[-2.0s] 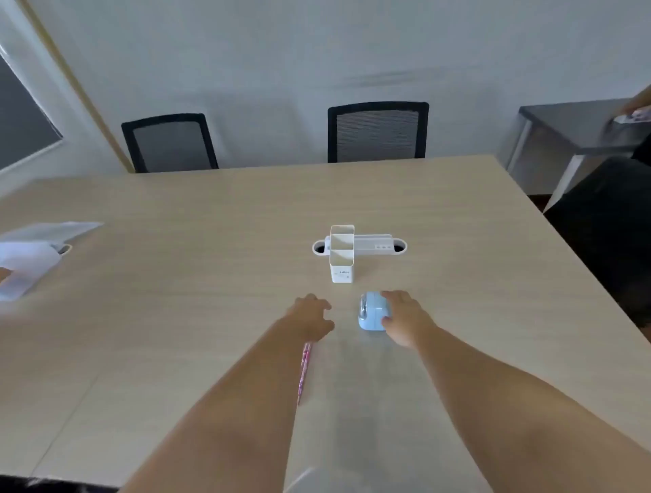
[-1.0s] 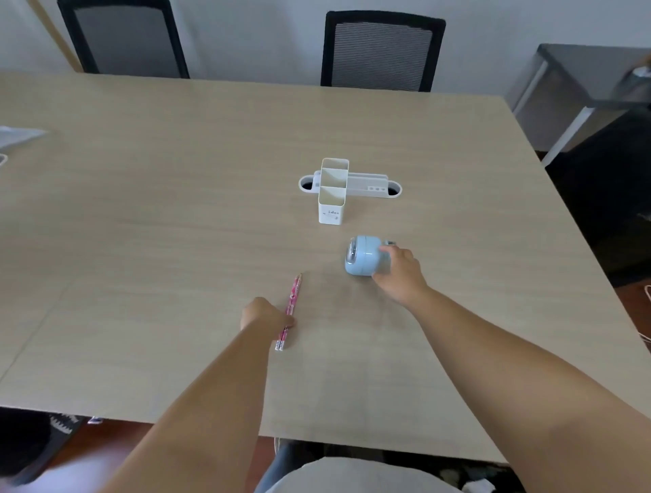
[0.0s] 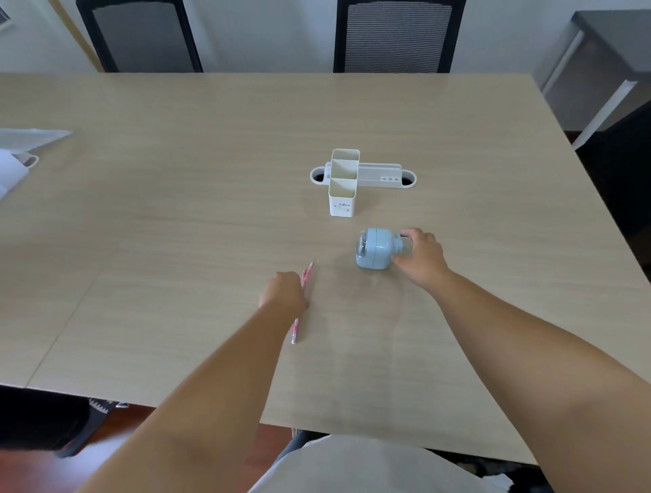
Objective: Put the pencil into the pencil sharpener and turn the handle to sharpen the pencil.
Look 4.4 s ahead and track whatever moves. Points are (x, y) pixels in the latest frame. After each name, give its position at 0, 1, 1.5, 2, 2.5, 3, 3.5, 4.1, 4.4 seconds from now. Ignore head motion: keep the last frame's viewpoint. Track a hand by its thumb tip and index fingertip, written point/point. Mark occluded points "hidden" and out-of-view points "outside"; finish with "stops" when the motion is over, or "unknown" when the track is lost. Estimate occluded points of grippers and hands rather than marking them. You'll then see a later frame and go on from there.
light blue crank pencil sharpener: (376, 249) (371, 248) (360, 249) (379, 253) stops
pink patterned pencil: (304, 282) (329, 243) (328, 248) (319, 248) stops
left hand: (297, 303)/(295, 301) (319, 241)/(330, 241) (321, 247)/(333, 239) (379, 273)/(376, 229) (366, 271)/(365, 241) stops
right hand: (395, 256)/(401, 233) (384, 258)/(381, 231) (371, 263)/(371, 236) (398, 258)/(394, 251) (391, 275)/(395, 284) (397, 266)/(396, 263) (396, 283)/(401, 284) (395, 254)/(402, 260) (391, 272)/(394, 276)

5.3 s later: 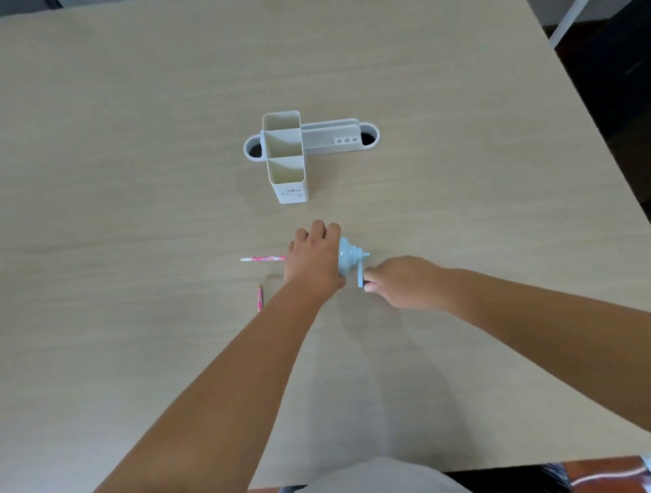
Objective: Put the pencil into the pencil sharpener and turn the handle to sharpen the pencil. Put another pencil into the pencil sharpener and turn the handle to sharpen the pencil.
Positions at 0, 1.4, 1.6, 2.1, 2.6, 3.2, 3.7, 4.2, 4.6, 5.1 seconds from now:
light blue crank pencil sharpener: (346, 256) (350, 255) (348, 254) (349, 256) (327, 257) (320, 258) (316, 258) stops
pink patterned pencil: (271, 258) (271, 258) (271, 258) (271, 258) (291, 248) (280, 259) (220, 255) (196, 295) (183, 303) (171, 330)
pink patterned pencil: (259, 299) (259, 299) (259, 299) (259, 299) (259, 299) (259, 299) (259, 299) (259, 299) (259, 299) (262, 319)
left hand: (339, 278)/(332, 237) (338, 276)/(334, 237) (340, 276)/(335, 236) (338, 275)/(335, 236) (301, 262)/(299, 245) (272, 259)/(277, 260) (206, 267)/(205, 265) (221, 323)/(216, 325) (231, 326)/(228, 331) (254, 338)/(257, 331)
right hand: (374, 282)/(377, 286) (369, 268)/(374, 273) (373, 259)/(376, 258) (369, 271)/(374, 275) (354, 256)/(353, 227) (331, 270)/(318, 231) stops

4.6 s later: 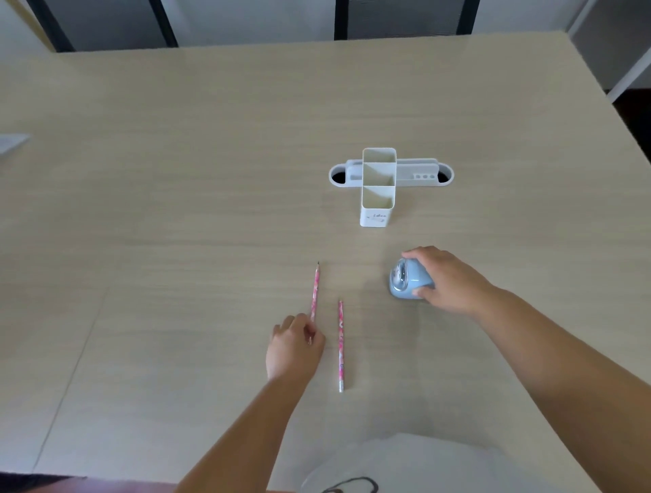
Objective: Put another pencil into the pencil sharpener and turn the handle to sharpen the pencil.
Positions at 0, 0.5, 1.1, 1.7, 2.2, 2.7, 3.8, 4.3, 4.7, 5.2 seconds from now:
light blue crank pencil sharpener: (408, 278) (408, 279) (410, 279) (411, 279) (413, 278) (420, 279) (436, 279) stops
pink patterned pencil: (341, 345) (344, 330) (347, 284) (354, 280) (371, 270) (385, 273) (359, 271) stops
left hand: (315, 332)/(313, 336) (333, 346)/(334, 340) (330, 285)/(333, 295) (334, 277)/(340, 285) (353, 265)/(359, 270) (378, 261)/(372, 258) (412, 299)/(416, 259) stops
right hand: (415, 290)/(405, 253) (415, 289)/(405, 251) (415, 290)/(406, 254) (418, 290)/(406, 254) (419, 287)/(407, 251) (417, 296)/(417, 241) (459, 293)/(455, 303) (449, 281)/(446, 281) (450, 255)/(450, 255) (456, 250)/(454, 257)

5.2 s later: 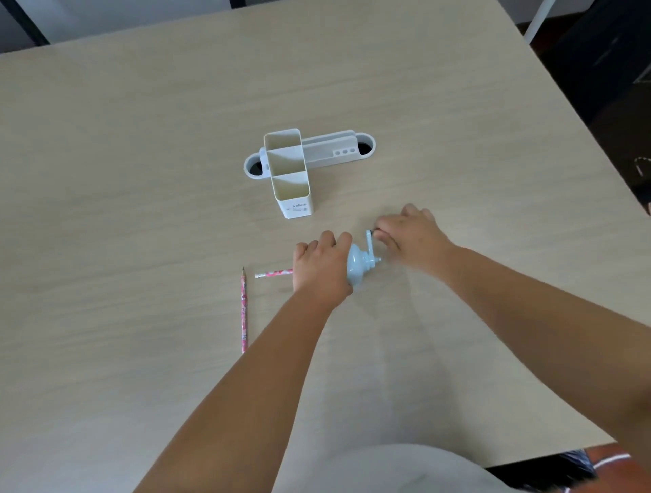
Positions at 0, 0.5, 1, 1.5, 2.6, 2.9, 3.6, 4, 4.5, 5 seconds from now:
right hand: (377, 229)/(380, 235) (375, 229)/(379, 233) (376, 235)/(383, 241) (381, 245)/(387, 252) (380, 244)/(390, 253) (377, 281)/(382, 286) (385, 260)/(390, 267) (387, 280)/(398, 288) (389, 280)/(399, 285) (391, 283)/(403, 291)

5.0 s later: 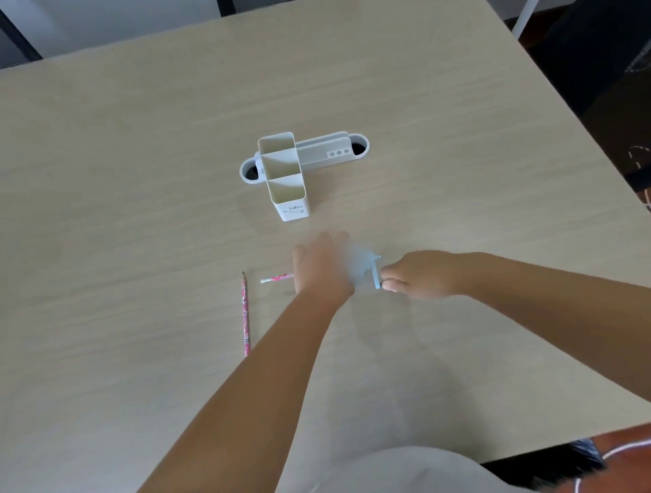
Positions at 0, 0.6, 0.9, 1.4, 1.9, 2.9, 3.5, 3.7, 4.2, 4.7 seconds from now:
light blue crank pencil sharpener: (358, 264) (358, 264) (357, 262) (357, 262) (343, 265) (338, 271) stops
pink patterned pencil: (282, 278) (282, 278) (282, 278) (282, 278) (303, 272) (257, 276) (230, 320) (240, 320) stops
left hand: (342, 286)/(339, 249) (341, 285)/(339, 248) (341, 284)/(340, 246) (339, 284)/(339, 247) (306, 271)/(310, 249) (235, 282)/(242, 280) (230, 336)/(232, 330) (245, 331)/(234, 327) stops
right hand: (389, 280)/(402, 288) (388, 281)/(404, 290) (376, 236)/(383, 250) (379, 275)/(386, 280) (348, 278)/(336, 240) (341, 279)/(325, 250) stops

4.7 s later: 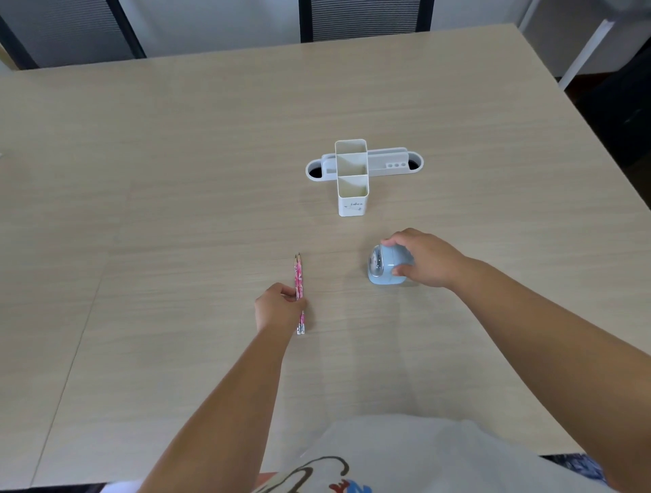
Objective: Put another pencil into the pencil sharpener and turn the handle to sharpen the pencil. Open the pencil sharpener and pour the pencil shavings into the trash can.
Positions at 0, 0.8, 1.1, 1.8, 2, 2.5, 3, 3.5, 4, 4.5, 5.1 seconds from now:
light blue crank pencil sharpener: (388, 264) (396, 263) (400, 264) (396, 265) (396, 264) (392, 262) (376, 257) stops
light blue shavings drawer: hidden hidden hidden (411, 275) (426, 268) (462, 306) (517, 353) outside outside outside outside
left hand: (303, 302)/(297, 296) (393, 264)/(393, 249) (400, 272)/(407, 246) (399, 274)/(408, 248) (400, 272)/(408, 246) (402, 273)/(408, 245) (458, 305)/(467, 275) (637, 450)/(646, 406) outside (621, 471)/(633, 455) (613, 467)/(616, 463)
right hand: (395, 269)/(384, 242) (416, 289)/(420, 284) (400, 298)/(405, 280) (407, 288)/(405, 266) (433, 290)/(433, 255) (468, 331)/(482, 295) (521, 383)/(537, 344) outside outside outside outside

